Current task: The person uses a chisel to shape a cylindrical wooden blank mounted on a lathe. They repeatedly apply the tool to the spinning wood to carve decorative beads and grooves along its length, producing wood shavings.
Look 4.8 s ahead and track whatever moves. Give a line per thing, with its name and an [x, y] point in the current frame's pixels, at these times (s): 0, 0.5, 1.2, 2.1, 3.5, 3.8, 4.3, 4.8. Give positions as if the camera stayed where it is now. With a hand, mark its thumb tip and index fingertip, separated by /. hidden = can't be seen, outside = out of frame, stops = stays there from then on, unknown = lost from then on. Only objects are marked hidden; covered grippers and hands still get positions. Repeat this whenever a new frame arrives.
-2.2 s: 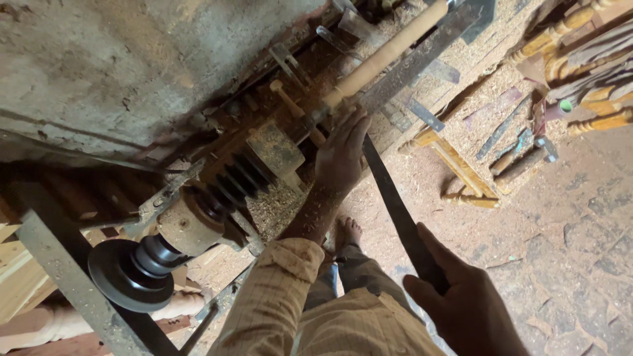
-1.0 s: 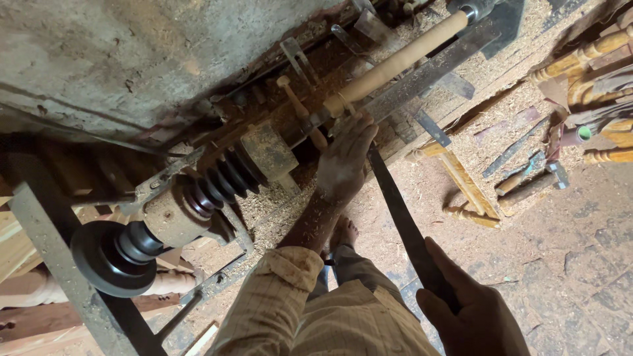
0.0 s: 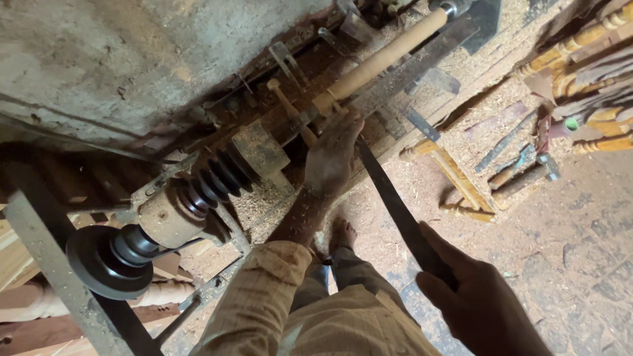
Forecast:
long dark metal chisel: [393, 203] [411, 199] [406, 198] [370, 210] [358, 188] [442, 195] [447, 173] [443, 168]
left hand: [348, 134]/[360, 117] [351, 127]/[359, 117] [347, 134]/[356, 117] [346, 131]/[352, 118] [361, 129]/[360, 113] [375, 127]/[386, 107] [376, 123]/[388, 100] [373, 119]/[385, 101]
right hand: [422, 279]/[426, 232] [453, 267]/[454, 230] [444, 271]/[448, 234] [377, 285]/[397, 244] unknown

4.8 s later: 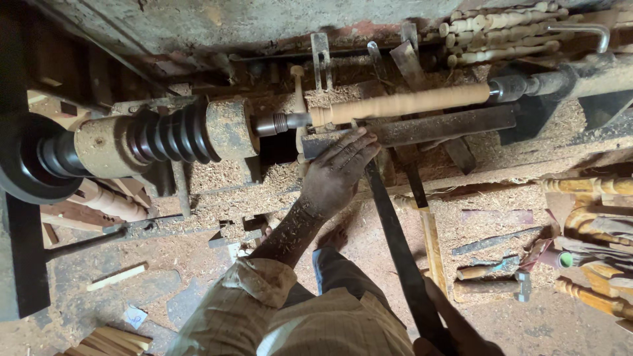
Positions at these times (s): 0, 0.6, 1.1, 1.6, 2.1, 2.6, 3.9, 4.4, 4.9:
left hand: [358, 160]/[376, 150] [359, 159]/[375, 150] [361, 158]/[376, 148] [365, 152]/[381, 148] [367, 151]/[384, 146] [369, 152]/[389, 147] [372, 148]/[385, 147] [364, 149]/[381, 145] [358, 151]/[381, 144]
right hand: [422, 329]/[439, 282] [405, 336]/[425, 288] [438, 340]/[441, 286] [404, 335]/[423, 292] [402, 331]/[419, 291] [396, 332]/[415, 293] [415, 328]/[428, 282] [396, 328]/[412, 282] [409, 323]/[423, 277]

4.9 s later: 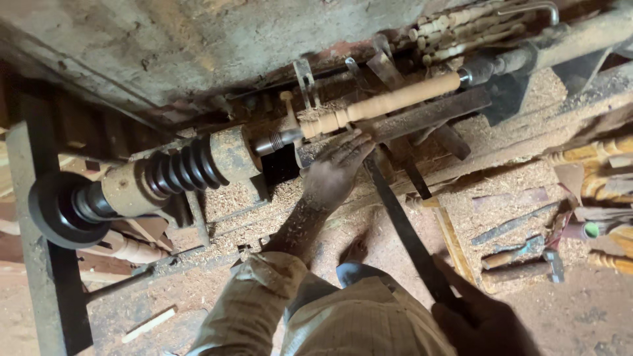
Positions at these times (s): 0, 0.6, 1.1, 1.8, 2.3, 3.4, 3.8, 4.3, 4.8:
long dark metal chisel: [405, 230] [407, 224] [409, 224] [378, 245] [362, 244] [356, 241] [389, 247] [440, 213] [444, 205]
left hand: [354, 153]/[372, 142] [339, 157]/[370, 142] [354, 149]/[369, 141] [348, 161]/[361, 153] [333, 162]/[352, 149] [333, 156]/[351, 148] [351, 157]/[363, 149] [381, 154]/[390, 140] [377, 154]/[385, 137]
right hand: [432, 306]/[439, 261] [446, 302]/[446, 256] [455, 299]/[454, 255] [407, 327]/[419, 285] [370, 329]/[390, 284] [360, 328]/[383, 281] [408, 332]/[427, 284] [495, 291]/[500, 255] [504, 275]/[500, 237]

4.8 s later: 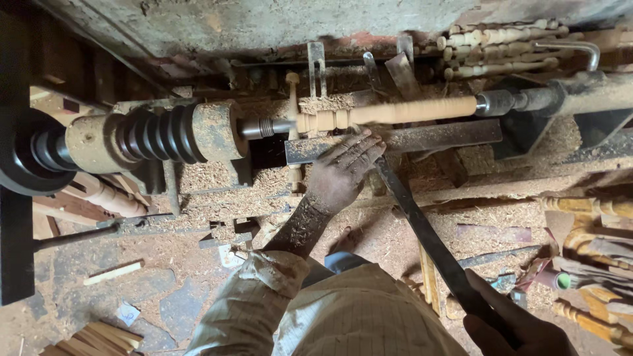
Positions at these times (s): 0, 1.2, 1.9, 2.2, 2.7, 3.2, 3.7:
long dark metal chisel: [425, 232] [420, 236] [459, 221] [464, 216] [407, 234] [434, 252] [428, 252]
left hand: [370, 163]/[383, 148] [372, 157]/[381, 145] [386, 155]/[386, 141] [381, 152]/[382, 137] [359, 161]/[375, 144] [403, 171]/[418, 151] [405, 183]/[421, 163]
right hand: [467, 317]/[473, 277] [463, 324]/[468, 282] [517, 286]/[511, 253] [519, 273]/[509, 242] [436, 310]/[446, 269] [450, 329]/[464, 292] [435, 341]/[451, 322]

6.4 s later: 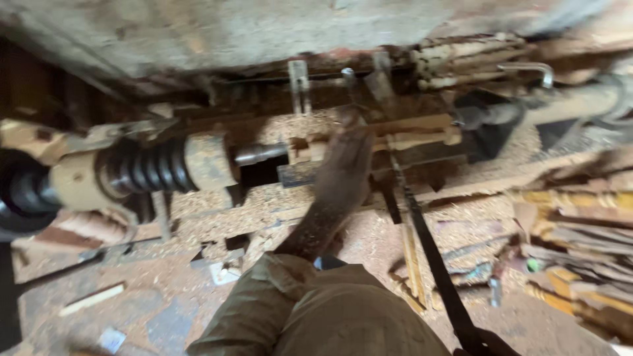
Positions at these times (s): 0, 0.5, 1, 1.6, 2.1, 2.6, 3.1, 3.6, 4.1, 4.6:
long dark metal chisel: [430, 252] [426, 250] [418, 247] [419, 261] [421, 259] [407, 267] [415, 257] [420, 260] [402, 258] [401, 259]
finished carved wooden spindle: [381, 141] [380, 142] [282, 218] [283, 192] stops
left hand: [356, 163]/[370, 132] [364, 158]/[371, 133] [257, 261]/[263, 247] [381, 199]/[400, 182] [387, 175]/[403, 169] [393, 173]/[404, 170] [390, 173]/[403, 169] [388, 180]/[400, 171] [377, 179]/[396, 171] [382, 174]/[399, 169]
right hand: [457, 339]/[463, 327] [446, 330]/[456, 316] [435, 328]/[444, 312] [434, 338]/[448, 301] [441, 341]/[453, 303] [416, 345]/[430, 308] [428, 343]/[441, 302] [440, 344]/[449, 306] [414, 345]/[430, 309] [402, 338]/[423, 301]

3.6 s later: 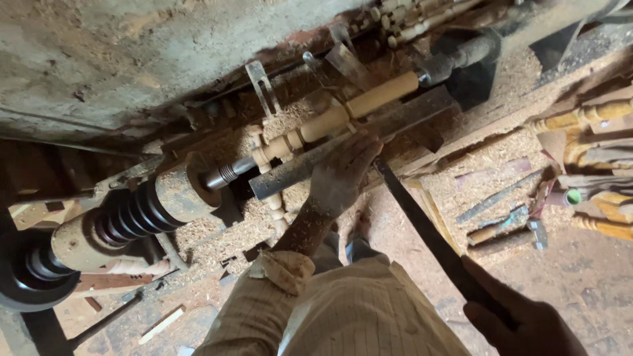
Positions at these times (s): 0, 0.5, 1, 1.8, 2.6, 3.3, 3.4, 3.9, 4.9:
long dark metal chisel: [425, 229] [407, 232] [405, 234] [446, 206] [424, 200] [397, 241] [392, 243] [435, 227] [393, 251]
left hand: [370, 157]/[378, 143] [359, 158]/[376, 145] [363, 152]/[379, 142] [389, 151]/[390, 135] [372, 151]/[376, 131] [361, 159]/[369, 143] [360, 164]/[367, 146] [361, 156]/[366, 146] [360, 161]/[373, 151]
right hand: [469, 309]/[473, 266] [441, 316]/[452, 275] [425, 312]/[441, 269] [503, 274]/[500, 237] [475, 269]/[471, 227] [416, 311]/[427, 269] [412, 316]/[426, 270] [494, 309]/[489, 253] [407, 330]/[428, 289]

